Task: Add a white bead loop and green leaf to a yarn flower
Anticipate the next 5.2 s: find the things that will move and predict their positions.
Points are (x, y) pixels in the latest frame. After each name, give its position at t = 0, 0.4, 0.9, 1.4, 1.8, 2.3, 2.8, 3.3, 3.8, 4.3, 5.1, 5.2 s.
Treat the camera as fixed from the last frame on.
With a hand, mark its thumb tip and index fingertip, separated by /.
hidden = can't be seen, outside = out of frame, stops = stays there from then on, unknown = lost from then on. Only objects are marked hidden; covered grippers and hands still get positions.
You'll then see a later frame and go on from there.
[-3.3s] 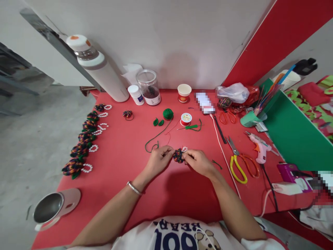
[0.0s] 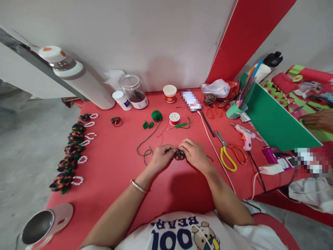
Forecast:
multicolored yarn flower with white bead loop: (180, 155) (178, 155) (179, 154) (179, 156) (180, 156) (180, 157) (181, 158) (181, 160) (180, 160) (181, 160) stops
left hand: (177, 150)/(179, 153) (179, 151)/(179, 154) (176, 150)/(178, 152) (177, 150)/(178, 153) (178, 151)/(178, 154) (180, 152)/(179, 155) (182, 152)/(180, 155) (183, 154)/(181, 157) (178, 152)/(178, 154) (179, 153)/(179, 155) (178, 156)/(181, 156) (179, 158)/(181, 157)
right hand: (180, 146)/(178, 149) (179, 147)/(176, 150) (181, 147)/(176, 145) (182, 151)/(176, 146) (181, 152)/(179, 152) (184, 152)/(182, 155) (183, 153)/(179, 153) (181, 155)/(183, 156) (185, 157)/(185, 158) (185, 156)/(182, 155) stops

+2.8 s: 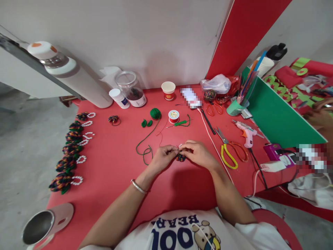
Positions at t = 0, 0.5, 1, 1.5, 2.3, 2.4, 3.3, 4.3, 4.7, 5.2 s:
left hand: (181, 151)/(180, 153) (182, 152)/(181, 155) (178, 150)/(178, 152) (179, 152)/(178, 154) (178, 155)/(181, 154) (179, 157)/(181, 155) (181, 160)/(182, 157) (179, 155)/(182, 151) (181, 159)/(184, 155) (178, 154)/(186, 153)
right hand: (182, 152)/(178, 151) (181, 154)/(182, 154) (184, 155)/(185, 156) (184, 155)/(182, 153) (185, 155)/(181, 155) (185, 156)/(182, 155) (187, 157)/(186, 159) (186, 145)/(190, 154) (186, 144)/(184, 148) (184, 150)/(181, 150)

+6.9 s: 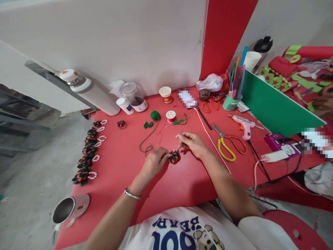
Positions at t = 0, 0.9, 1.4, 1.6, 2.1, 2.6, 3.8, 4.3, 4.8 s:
multicolored yarn flower with white bead loop: (174, 157) (170, 158) (166, 149) (166, 151) (168, 155) stops
left hand: (170, 154)/(169, 158) (166, 155)/(161, 160) (165, 151)/(159, 162) (168, 153)/(166, 160) (171, 156)/(169, 159) (171, 155)/(169, 158) (167, 152)/(165, 156) (167, 154)/(166, 156) (165, 152)/(164, 154)
right hand: (177, 135)/(177, 138) (173, 152)/(172, 154) (168, 157)/(168, 160) (169, 153)/(168, 157) (168, 152)/(167, 156) (169, 151)/(167, 155) (170, 153)/(167, 156) (168, 152)/(164, 153) (167, 152)/(166, 154)

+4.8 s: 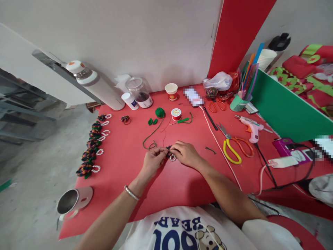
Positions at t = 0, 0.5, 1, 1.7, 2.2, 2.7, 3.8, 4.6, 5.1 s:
multicolored yarn flower with white bead loop: (171, 153) (169, 146) (169, 145) (169, 145) (169, 145) (169, 146) (170, 145) (171, 147) (171, 147)
left hand: (169, 151)/(168, 152) (170, 148)/(168, 149) (166, 146)/(167, 148) (165, 148)/(167, 147) (171, 148)/(174, 145) (169, 149)/(173, 148) (166, 147)/(169, 146) (167, 149)/(171, 149) (168, 148)/(173, 148)
right hand: (171, 150)/(170, 152) (172, 149)/(170, 151) (174, 145)/(172, 145) (181, 147)/(178, 146) (176, 149)/(173, 149) (174, 150)/(170, 144) (173, 146)/(170, 144) (173, 144)/(172, 147) (174, 145)/(174, 149)

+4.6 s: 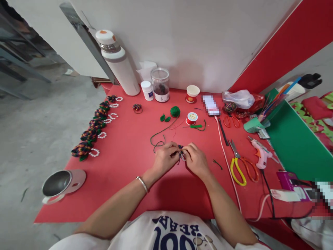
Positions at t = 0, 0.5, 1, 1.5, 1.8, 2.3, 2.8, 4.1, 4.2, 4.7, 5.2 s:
multicolored yarn flower with white bead loop: (181, 151) (181, 152) (184, 156) (181, 156) (180, 157) (181, 156) (182, 156) stops
right hand: (184, 150)/(181, 151) (184, 150)/(183, 154) (183, 150)/(184, 156) (180, 152)/(180, 158) (179, 156)/(178, 159) (179, 157)/(180, 160) (180, 158)/(182, 160) (185, 152)/(185, 157) stops

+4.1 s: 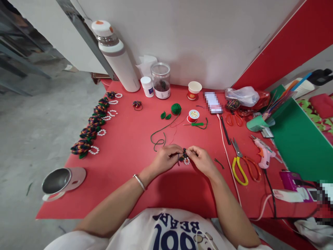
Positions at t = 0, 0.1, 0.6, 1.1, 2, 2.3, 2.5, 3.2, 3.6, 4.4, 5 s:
right hand: (187, 151)/(186, 156) (186, 151)/(186, 155) (187, 151)/(185, 153) (186, 152)/(185, 155) (187, 155)/(185, 157) (187, 154)/(185, 156) (187, 154)/(185, 156) (187, 156)/(184, 156) (184, 157)/(185, 155) (185, 158)/(184, 160) (184, 154)/(185, 158)

